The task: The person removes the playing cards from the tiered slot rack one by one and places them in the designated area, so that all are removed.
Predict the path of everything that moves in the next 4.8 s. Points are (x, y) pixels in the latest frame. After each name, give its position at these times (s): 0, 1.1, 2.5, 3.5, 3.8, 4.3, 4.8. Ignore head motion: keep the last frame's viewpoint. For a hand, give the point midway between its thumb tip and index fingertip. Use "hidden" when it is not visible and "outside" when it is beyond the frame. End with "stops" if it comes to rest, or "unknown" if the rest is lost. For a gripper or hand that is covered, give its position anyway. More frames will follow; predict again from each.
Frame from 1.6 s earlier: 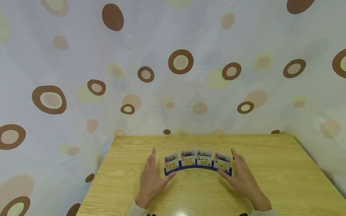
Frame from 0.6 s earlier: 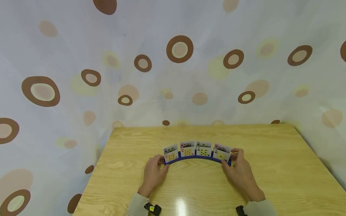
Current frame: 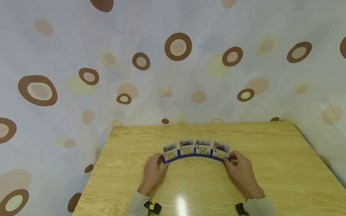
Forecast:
ace of clubs playing card: (220, 154) (213, 163) (208, 178) stops
seven of spades playing card: (203, 150) (203, 150) (203, 150) (203, 150) (203, 150) (204, 149) (211, 157)
right hand: (227, 157) (221, 165) (215, 172) (214, 152) (212, 151) (214, 152) (221, 160)

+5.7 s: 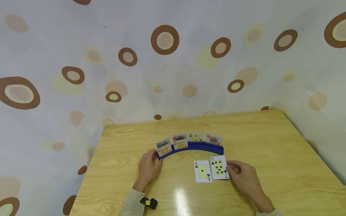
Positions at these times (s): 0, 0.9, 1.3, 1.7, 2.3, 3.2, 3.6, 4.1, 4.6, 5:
eight of diamonds playing card: (181, 145) (181, 145) (181, 145) (181, 145) (181, 145) (181, 145) (181, 145) (181, 145) (182, 146) (188, 146)
right hand: (228, 164) (227, 166) (224, 165) (218, 161) (200, 152) (191, 144) (190, 144) (190, 144) (192, 146) (198, 148)

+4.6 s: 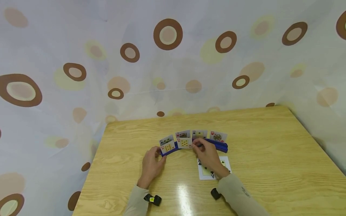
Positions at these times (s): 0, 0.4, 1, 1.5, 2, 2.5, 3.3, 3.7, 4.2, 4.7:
eight of diamonds playing card: (185, 143) (191, 144) (205, 151) (217, 155) (224, 158) (232, 161) (238, 165) stops
right hand: (195, 144) (201, 146) (216, 152) (228, 156) (234, 159) (241, 163) (249, 165) (249, 165) (249, 164) (247, 162)

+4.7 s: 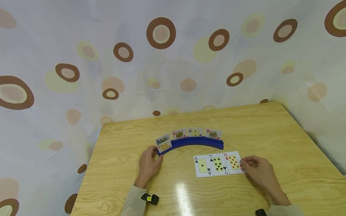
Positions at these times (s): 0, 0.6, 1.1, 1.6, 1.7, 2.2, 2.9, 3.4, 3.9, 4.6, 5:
ten of diamonds playing card: (164, 146) (164, 146) (164, 146) (164, 146) (164, 146) (164, 146) (164, 146) (164, 146) (164, 146) (165, 147) (171, 148)
right hand: (242, 159) (228, 156) (215, 151) (205, 151) (203, 150) (192, 146) (183, 141) (177, 143) (174, 143) (175, 143) (182, 144)

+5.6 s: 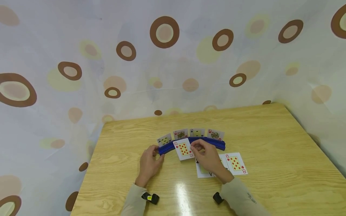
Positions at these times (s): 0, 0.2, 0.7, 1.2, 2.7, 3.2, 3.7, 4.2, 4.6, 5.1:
ten of diamonds playing card: (183, 149) (186, 150) (197, 154) (210, 158) (245, 160) (252, 161) stops
right hand: (193, 146) (196, 147) (206, 150) (219, 153) (255, 154) (261, 155) (261, 156) (261, 155) (253, 153) (236, 143)

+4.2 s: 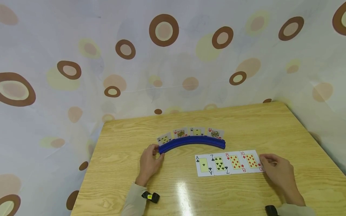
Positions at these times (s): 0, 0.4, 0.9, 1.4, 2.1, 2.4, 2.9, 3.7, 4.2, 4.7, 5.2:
queen of hearts playing card: (216, 134) (216, 134) (216, 134) (216, 134) (217, 134) (221, 133) (223, 141) (215, 167) (212, 181) (209, 187) (208, 187)
right hand: (261, 154) (253, 151) (236, 141) (224, 136) (224, 136) (228, 135) (231, 143) (224, 168) (221, 180) (217, 187) (217, 187)

